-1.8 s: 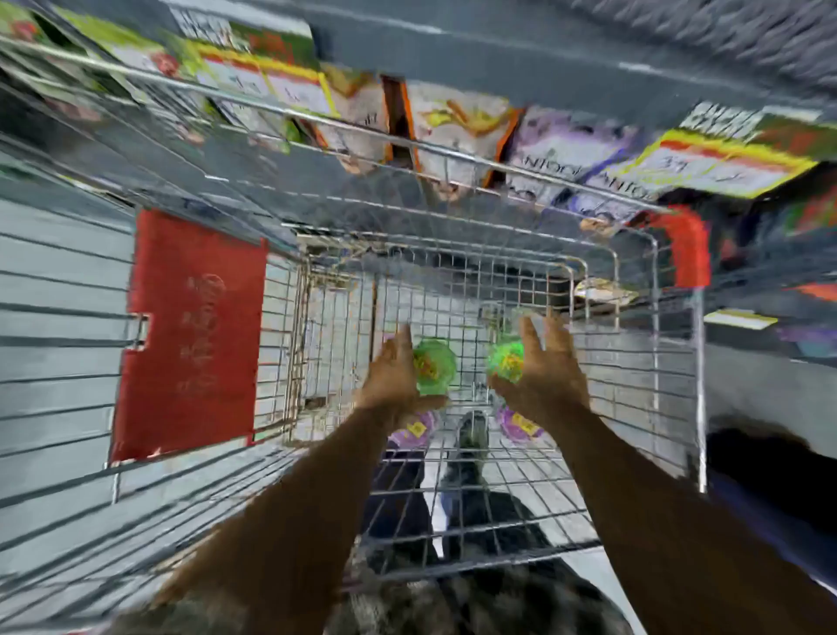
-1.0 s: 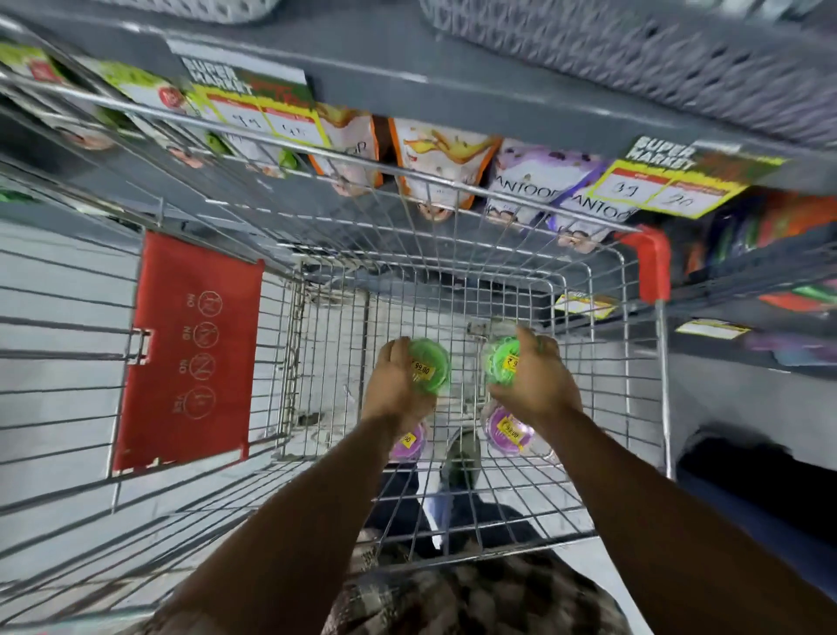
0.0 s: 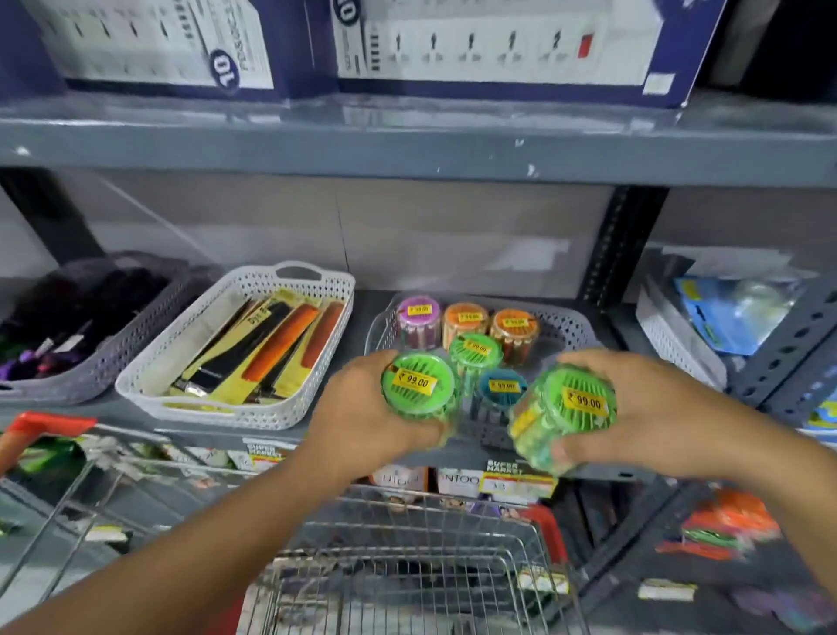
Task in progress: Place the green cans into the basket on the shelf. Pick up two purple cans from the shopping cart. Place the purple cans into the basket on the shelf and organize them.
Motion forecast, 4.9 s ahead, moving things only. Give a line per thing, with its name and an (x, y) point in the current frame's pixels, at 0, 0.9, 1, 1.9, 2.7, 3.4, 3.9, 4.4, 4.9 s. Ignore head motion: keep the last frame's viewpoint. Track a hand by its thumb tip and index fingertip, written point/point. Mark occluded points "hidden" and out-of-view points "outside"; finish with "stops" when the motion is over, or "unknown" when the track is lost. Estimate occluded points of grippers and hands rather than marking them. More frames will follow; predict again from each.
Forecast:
green-lidded can: (420, 390) (426, 352) stops
green-lidded can: (565, 414) (539, 359) (539, 359) (544, 364) stops
left hand: (448, 434)/(425, 388) (438, 377)/(423, 362) (438, 378)/(423, 360) (411, 603)/(404, 541) outside outside outside outside outside
right hand: (548, 456)/(547, 347) (516, 372)/(547, 346) (513, 369)/(554, 336) (500, 511)/(498, 477) outside outside outside outside outside/(491, 604)

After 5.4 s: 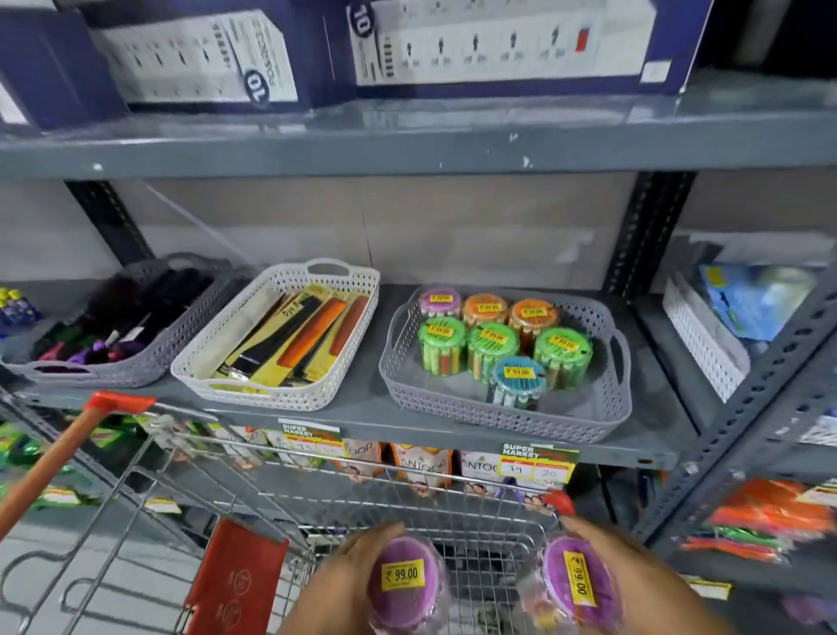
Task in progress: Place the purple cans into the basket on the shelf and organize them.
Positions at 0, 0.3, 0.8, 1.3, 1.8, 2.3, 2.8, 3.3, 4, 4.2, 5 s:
green-lidded can: (562, 356) (562, 356) (562, 356) (562, 356) (562, 356) (562, 356) (562, 356) (562, 356) (561, 340) (558, 337) (553, 313)
purple-lidded can: (407, 585) (409, 472) (458, 332) (453, 360) (454, 366) stops
purple-lidded can: (570, 585) (602, 476) (605, 329) (587, 363) (589, 378) (580, 390) (578, 385) (579, 389) stops
left hand: (426, 618)/(426, 518) (412, 518)/(423, 416) (466, 376)/(463, 307) (452, 395)/(451, 329) (451, 395)/(449, 336) (444, 389)/(449, 333) (445, 390)/(448, 336) (444, 395)/(445, 353) (425, 338)/(437, 325) (423, 342)/(435, 324) (434, 339)/(436, 329)
right hand: (559, 613)/(550, 511) (614, 525)/(581, 403) (606, 361)/(595, 268) (591, 388)/(576, 314) (607, 405)/(564, 339) (612, 400)/(550, 354) (551, 391)/(591, 340) (504, 383)/(532, 323) (554, 344)/(588, 306) (558, 347)/(579, 303) (474, 349)/(501, 298)

